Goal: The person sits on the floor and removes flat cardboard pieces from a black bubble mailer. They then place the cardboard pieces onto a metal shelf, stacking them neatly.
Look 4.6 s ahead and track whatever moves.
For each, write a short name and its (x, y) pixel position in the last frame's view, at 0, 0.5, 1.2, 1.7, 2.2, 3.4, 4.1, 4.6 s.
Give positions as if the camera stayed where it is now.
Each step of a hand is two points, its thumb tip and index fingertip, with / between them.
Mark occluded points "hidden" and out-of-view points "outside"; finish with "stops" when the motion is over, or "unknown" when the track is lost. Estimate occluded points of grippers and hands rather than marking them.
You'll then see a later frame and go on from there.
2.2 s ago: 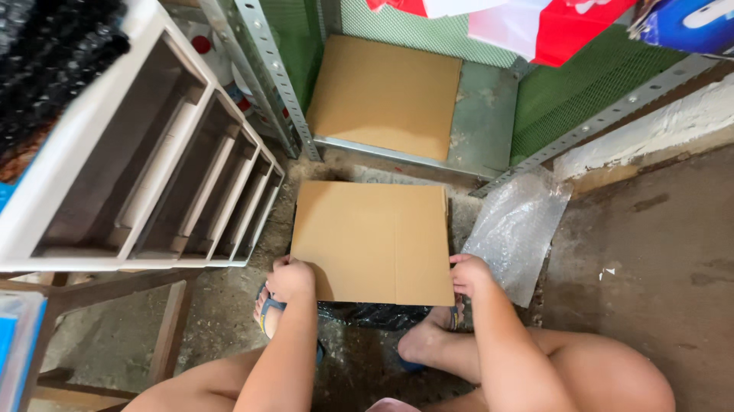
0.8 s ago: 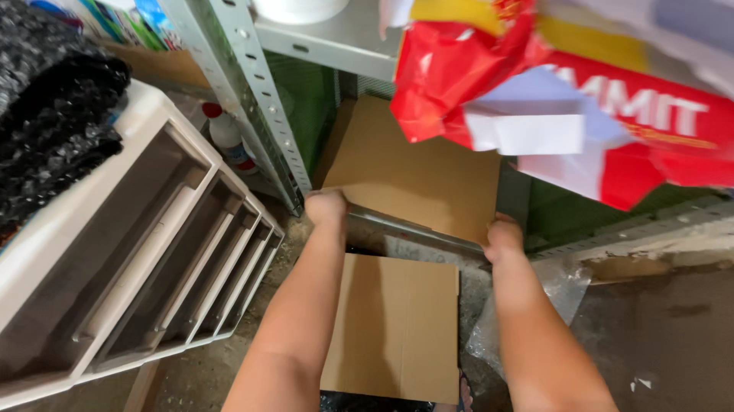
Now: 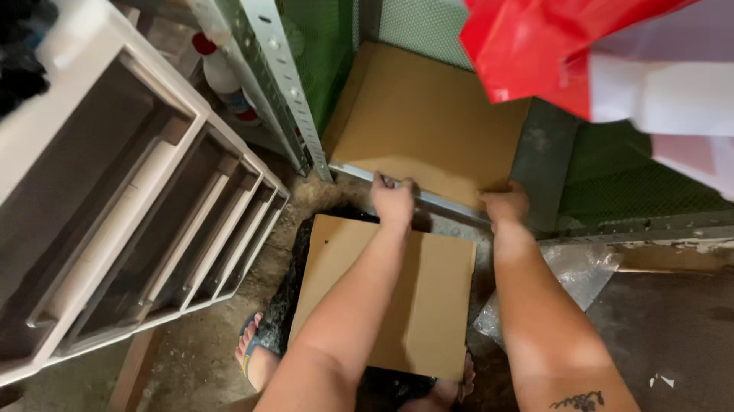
flat brown cardboard sheet: (432, 126) (425, 120) (422, 117) (421, 115) (431, 121) stops
flat brown cardboard sheet with dark spot: (385, 294) (385, 294) (385, 294) (385, 294) (385, 294) (385, 294) (394, 288) (406, 272)
left hand: (417, 179)/(376, 173) (422, 177)/(383, 172) (414, 158)/(381, 167) (407, 152)/(381, 165) (396, 186)/(376, 185) (328, 319)/(307, 308) (318, 315)/(306, 305) (317, 289)/(317, 287)
right hand: (474, 191)/(508, 182) (468, 190)/(493, 174) (460, 188)/(485, 172) (472, 180)/(488, 171) (482, 200)/(505, 194) (445, 347)/(464, 341) (465, 345)/(464, 339) (501, 306)/(499, 316)

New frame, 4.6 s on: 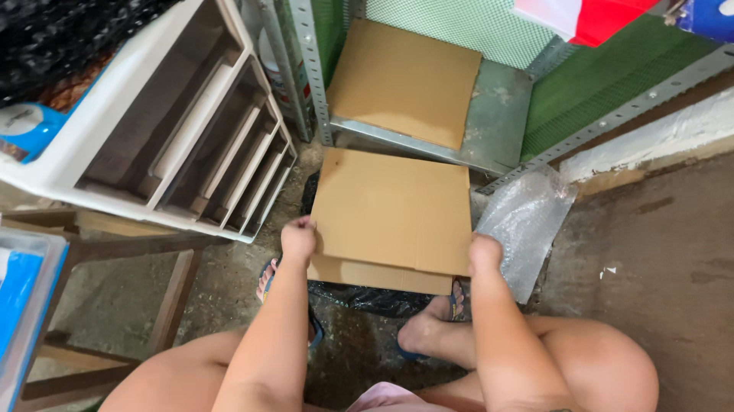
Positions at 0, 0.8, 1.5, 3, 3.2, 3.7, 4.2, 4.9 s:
flat brown cardboard sheet with dark spot: (392, 209) (398, 179) (438, 80) (414, 78) (414, 77) (410, 74) (406, 71) (408, 78)
left hand: (318, 224)/(318, 225) (316, 189)/(313, 185) (333, 90)/(331, 98) (374, 104)/(368, 115) (368, 100)/(367, 116) (368, 95)/(366, 111) (362, 90)/(361, 106) (369, 162)/(358, 162)
right hand: (472, 235)/(473, 248) (472, 220)/(480, 220) (514, 129)/(527, 129) (459, 128)/(480, 119) (460, 128)/(483, 120) (453, 122)/(477, 111) (441, 122)/(470, 112) (446, 179)/(455, 171)

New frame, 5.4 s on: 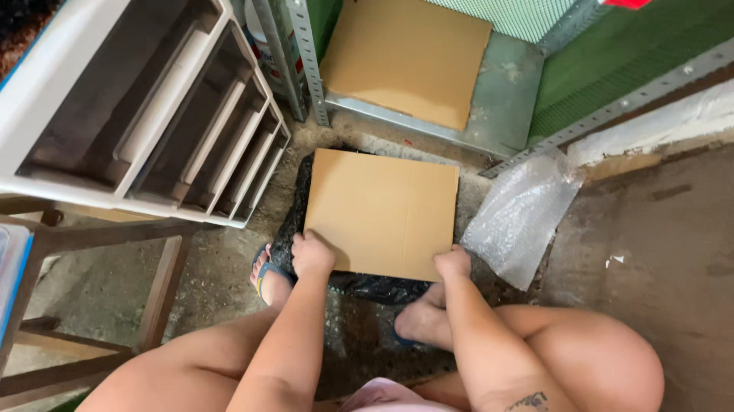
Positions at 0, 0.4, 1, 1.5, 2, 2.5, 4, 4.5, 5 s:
flat brown cardboard sheet: (381, 213) (381, 213) (387, 208) (410, 142) (438, 53) (427, 46) (409, 40) (414, 51) (414, 51)
left hand: (326, 251)/(310, 240) (320, 257)/(299, 242) (310, 239)/(309, 231) (314, 189)/(308, 179) (350, 111)/(336, 104) (362, 91)/(341, 85) (384, 90)/(355, 77) (334, 183)/(313, 172) (333, 248)/(309, 231)
right hand: (429, 259)/(445, 248) (434, 263)/(442, 260) (459, 243)/(460, 248) (486, 205)/(499, 190) (519, 121)/(530, 110) (499, 100)/(506, 89) (450, 103)/(469, 93) (459, 190)/(465, 183) (436, 253)/(451, 248)

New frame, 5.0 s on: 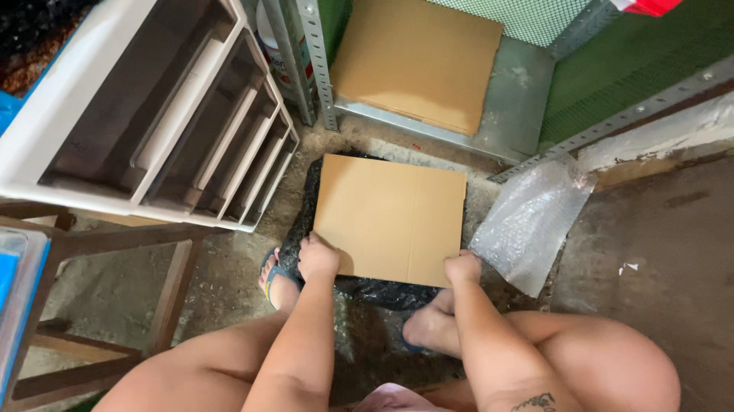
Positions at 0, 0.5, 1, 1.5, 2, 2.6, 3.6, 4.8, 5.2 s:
flat brown cardboard sheet: (390, 220) (390, 219) (389, 218) (397, 201) (412, 191) (434, 148) (424, 58) (410, 41) (421, 52)
left hand: (337, 254)/(313, 237) (331, 253)/(310, 242) (331, 251)/(312, 243) (322, 226)/(304, 225) (323, 221)/(303, 215) (350, 212)/(332, 191) (355, 101)/(355, 105) (362, 76)/(347, 89) (369, 109)/(350, 105)
right hand: (441, 259)/(456, 254) (439, 266)/(453, 259) (449, 258)/(458, 258) (474, 226)/(477, 218) (505, 214)/(510, 206) (528, 213)/(536, 184) (493, 137)/(507, 117) (458, 121)/(480, 105) (466, 123)/(486, 114)

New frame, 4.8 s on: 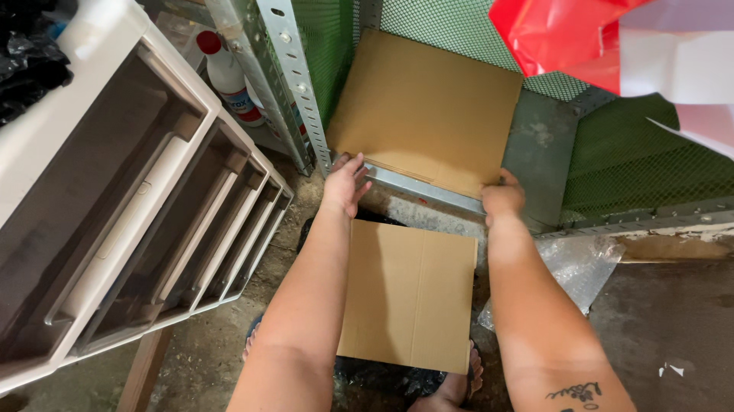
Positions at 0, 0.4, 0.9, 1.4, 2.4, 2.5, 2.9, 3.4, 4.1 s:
flat brown cardboard sheet: (425, 111) (438, 125) (438, 125) (438, 125) (438, 125) (438, 125) (438, 125) (438, 125) hidden
flat brown cardboard sheet: (401, 293) (401, 293) (401, 293) (401, 293) (394, 277) (400, 267) (445, 202) (470, 169) (463, 131)
left hand: (367, 144)/(349, 150) (374, 177)/(353, 167) (337, 300)/(315, 284) (323, 335)/(305, 315) (309, 334)/(306, 322) (312, 328)/(308, 315) (333, 279)/(331, 249) (353, 226)/(351, 198) (367, 172)/(360, 169)
right hand: (475, 185)/(500, 167) (485, 189)/(507, 179) (460, 315)/(477, 305) (449, 337)/(461, 324) (478, 333)/(471, 323) (491, 332)/(482, 319) (547, 296)/(557, 275) (567, 264)/(580, 237) (554, 196)/(561, 183)

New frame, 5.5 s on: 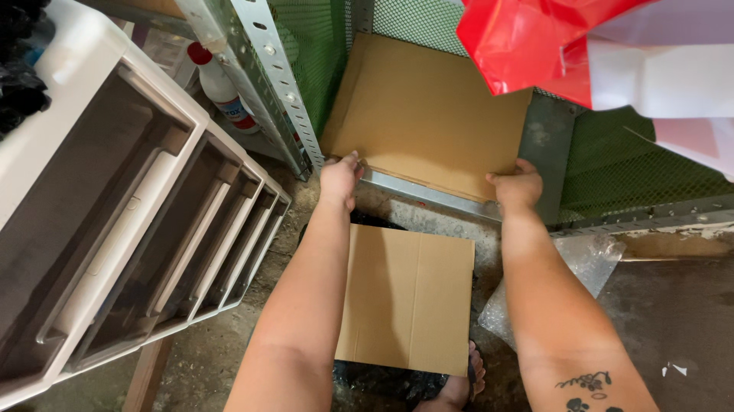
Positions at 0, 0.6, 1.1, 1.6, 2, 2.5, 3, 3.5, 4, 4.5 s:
flat brown cardboard sheet: (431, 117) (415, 107) (419, 120) (419, 120) (419, 120) (419, 120) (419, 120) (419, 120) hidden hidden
flat brown cardboard sheet: (399, 298) (399, 298) (399, 298) (399, 298) (399, 298) (388, 287) (384, 290) (419, 238) (459, 169) (455, 128)
left hand: (361, 141)/(344, 151) (359, 133)/(340, 145) (354, 190)/(348, 186) (329, 322)/(313, 308) (317, 337)/(297, 315) (325, 325)/(302, 306) (306, 325)/(298, 308) (318, 296)/(314, 273) (335, 223)/(327, 212) (345, 184)/(339, 175)
right hand: (478, 172)/(514, 153) (459, 168)/(492, 148) (485, 182)/(502, 178) (444, 324)/(463, 315) (443, 346)/(458, 339) (445, 343)/(454, 339) (462, 350)/(470, 350) (513, 313)/(525, 290) (562, 258)/(578, 237) (548, 201)/(564, 185)

